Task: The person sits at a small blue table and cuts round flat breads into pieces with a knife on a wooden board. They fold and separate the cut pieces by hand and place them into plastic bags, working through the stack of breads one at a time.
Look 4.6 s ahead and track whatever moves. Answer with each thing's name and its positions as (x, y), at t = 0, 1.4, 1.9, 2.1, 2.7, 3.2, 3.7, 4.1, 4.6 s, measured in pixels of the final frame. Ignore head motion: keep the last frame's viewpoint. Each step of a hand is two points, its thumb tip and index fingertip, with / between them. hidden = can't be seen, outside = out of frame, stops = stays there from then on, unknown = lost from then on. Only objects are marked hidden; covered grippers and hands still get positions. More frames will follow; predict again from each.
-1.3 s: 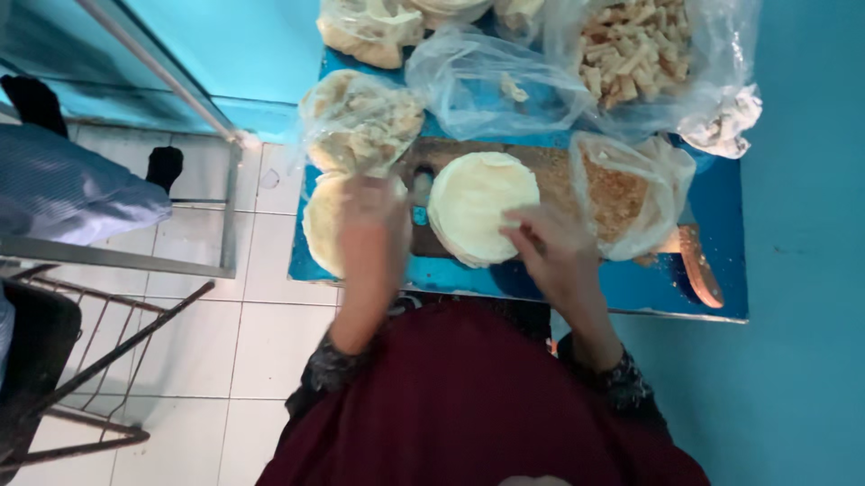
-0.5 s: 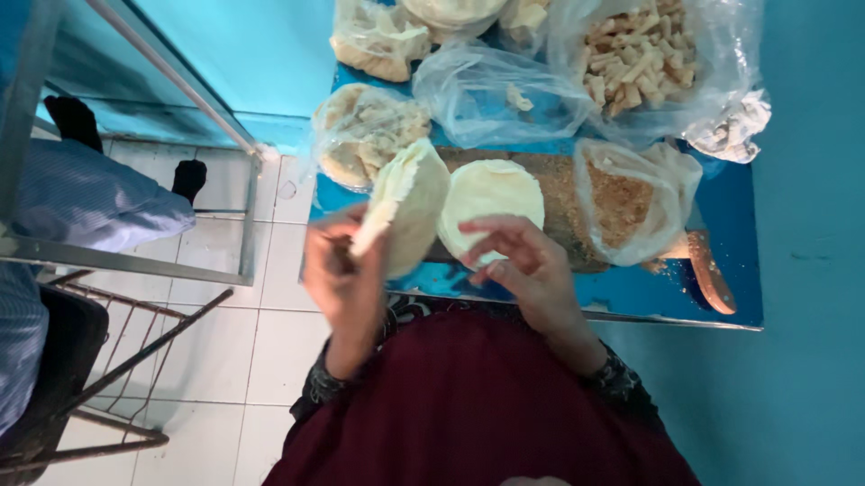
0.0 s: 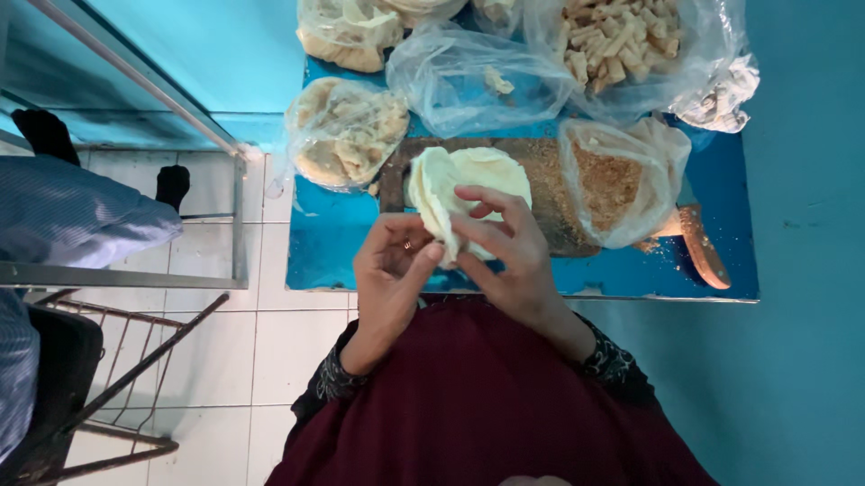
yellowish round flatbread: (437, 203) (436, 212) (433, 224) (443, 223) (429, 225) (437, 208) (350, 217) (332, 221) (332, 221)
thin white flatbread sheet: hidden hidden hidden hidden hidden hidden (570, 203) (461, 230) (432, 198)
left hand: (435, 247)/(427, 223) (438, 248)/(429, 242) (446, 248)/(441, 235) (459, 257)/(451, 245) (436, 239)/(428, 210) (439, 243)/(426, 220) (316, 207)/(315, 196) (373, 237)/(376, 191) (356, 206)/(426, 187)
right hand: (458, 253)/(449, 217) (475, 234)/(467, 232) (465, 250)/(467, 229) (478, 224)/(480, 217) (474, 231)/(479, 224) (455, 237)/(463, 210) (608, 184)/(575, 158) (464, 241)/(472, 235) (416, 272)/(418, 249)

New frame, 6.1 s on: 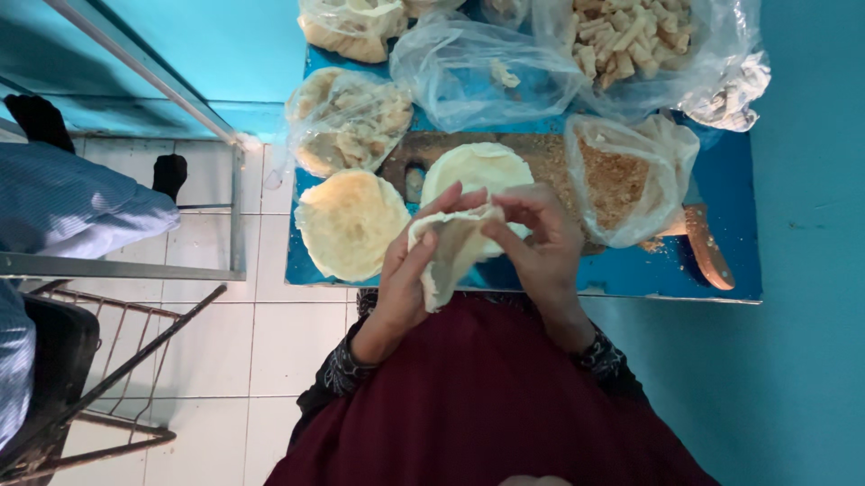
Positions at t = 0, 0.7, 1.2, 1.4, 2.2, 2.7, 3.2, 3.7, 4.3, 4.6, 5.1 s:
thin white flatbread sheet: (453, 247) (477, 206) (472, 234) (468, 234) (468, 262) (464, 256) (513, 244) (522, 144) (417, 201) (428, 197) (428, 197)
torn thin flatbread sheet: hidden hidden hidden hidden hidden hidden (395, 245) (294, 247) (282, 242) (346, 246) (468, 239)
left hand: (432, 233)/(457, 186) (463, 226)/(460, 198) (441, 235)/(444, 235) (406, 227)/(417, 235) (456, 257)/(435, 209) (432, 244)/(419, 206) (349, 231)/(324, 205) (267, 236)/(248, 220) (263, 236)/(245, 219) (337, 240)/(327, 210) (424, 224)/(424, 199)
right hand: (488, 227)/(503, 200) (489, 221)/(488, 208) (495, 227)/(490, 221) (536, 221)/(517, 213) (517, 252)/(489, 198) (500, 248)/(508, 208) (589, 220)/(572, 182) (551, 159)/(569, 130) (459, 249)/(444, 242) (453, 253)/(461, 217) (508, 227)/(494, 205)

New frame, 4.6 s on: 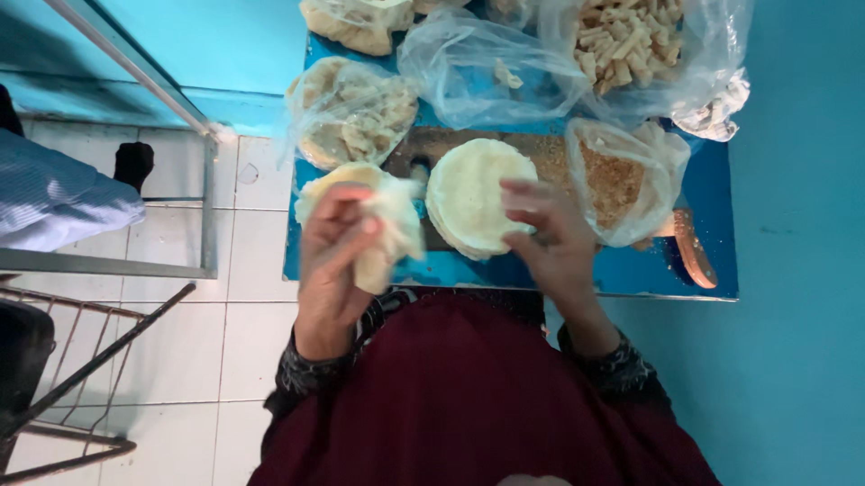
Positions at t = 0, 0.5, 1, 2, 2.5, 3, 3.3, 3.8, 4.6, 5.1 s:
torn thin flatbread sheet: (385, 229) (500, 227) (498, 201) (502, 188) hidden hidden hidden hidden hidden hidden
knife with wooden handle: (685, 229) (685, 229) (685, 229) (685, 229) (685, 229) (712, 210) (804, 231) (538, 210) (504, 206) (497, 226)
left hand: (374, 224)/(364, 193) (460, 210)/(460, 185) (479, 170)/(479, 147) (453, 204)/(450, 177) (468, 200)/(455, 194) (479, 207)/(470, 191) (486, 235)/(494, 204) (491, 254)/(499, 235) (462, 165)/(463, 138) (475, 183)/(518, 169)
right hand: (489, 239)/(499, 204) (535, 217)/(519, 195) (518, 184)/(521, 156) (499, 246)/(498, 235) (687, 227)/(721, 202) (751, 263)/(774, 237) (785, 285)/(798, 272) (574, 274)/(586, 236) (527, 271)/(542, 226) (521, 274)/(533, 231)

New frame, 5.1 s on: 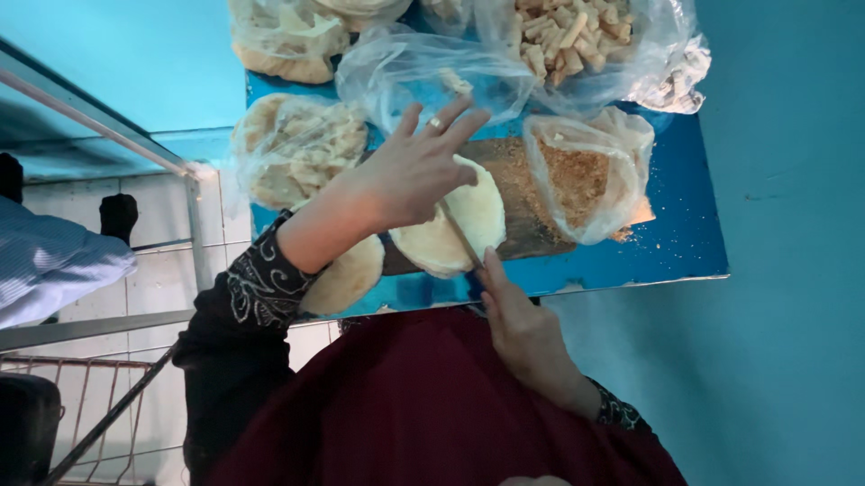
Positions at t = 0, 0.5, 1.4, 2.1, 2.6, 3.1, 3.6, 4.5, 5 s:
knife with wooden handle: (464, 240) (471, 238) (462, 234) (468, 238) (469, 244) (467, 260) (467, 265) (478, 294) (477, 296)
left hand: (427, 206)/(469, 185) (424, 227)/(464, 183) (406, 208)/(452, 166) (419, 242)/(473, 187) (422, 245)/(472, 196) (421, 253)/(472, 204) (422, 254)/(476, 207) (423, 259)/(478, 215) (422, 261)/(471, 215)
right hand: (486, 295)/(491, 251) (494, 292)/(500, 248) (487, 301)/(494, 255) (493, 297)/(498, 251) (492, 299)/(496, 255) (487, 308)/(489, 266) (486, 310)/(488, 271) (501, 341)/(501, 302) (502, 350)/(503, 315)

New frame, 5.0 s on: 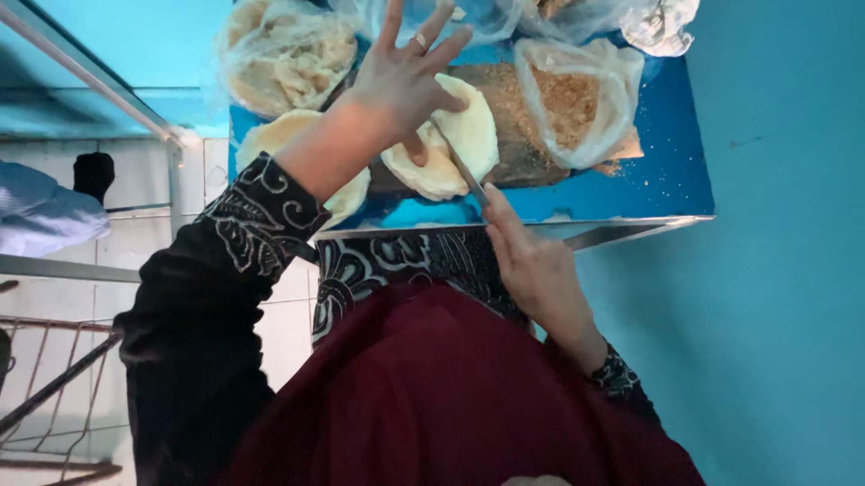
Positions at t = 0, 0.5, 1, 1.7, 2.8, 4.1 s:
knife with wooden handle: (462, 167) (468, 177) (498, 222) (483, 156) (475, 179) (650, 109)
left hand: (406, 157)/(459, 106) (412, 162)/(466, 110) (409, 164)/(464, 113) (415, 163)/(469, 104) (406, 162)/(463, 110) (431, 82)/(425, 57)
right hand: (487, 230)/(489, 186) (494, 242)/(497, 198) (541, 294)/(542, 249) (516, 216)/(515, 172) (507, 248)/(508, 203) (640, 158)/(672, 122)

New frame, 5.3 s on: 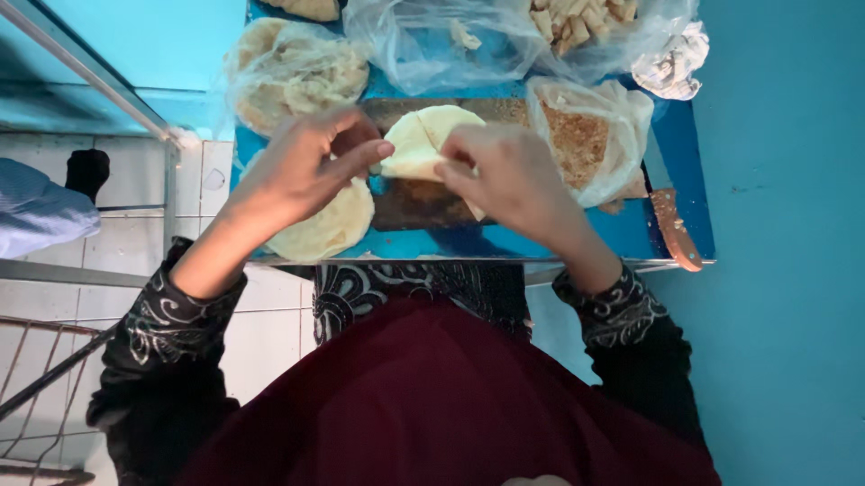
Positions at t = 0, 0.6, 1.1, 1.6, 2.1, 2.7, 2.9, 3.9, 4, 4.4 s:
stack of pale flatbreads: (426, 149) (380, 165) (418, 188) (434, 189) (478, 147) (465, 154) (465, 154) (460, 148) (456, 139) (450, 133)
left hand: (387, 152)/(373, 152) (380, 178)/(373, 130) (427, 207)/(476, 153) (465, 230)/(530, 154) (476, 115)/(489, 55) (462, 121)/(469, 75) (459, 121)/(450, 91) (443, 144)/(448, 92) (437, 154)/(460, 72) (419, 173)/(422, 141)
right hand: (440, 168)/(454, 161) (408, 224)/(410, 189) (463, 235)/(444, 128) (525, 243)/(473, 140) (521, 161)/(524, 109) (483, 171)/(498, 125) (483, 176)/(501, 134) (469, 170)/(503, 77) (469, 169)/(505, 53) (492, 156)/(523, 18)

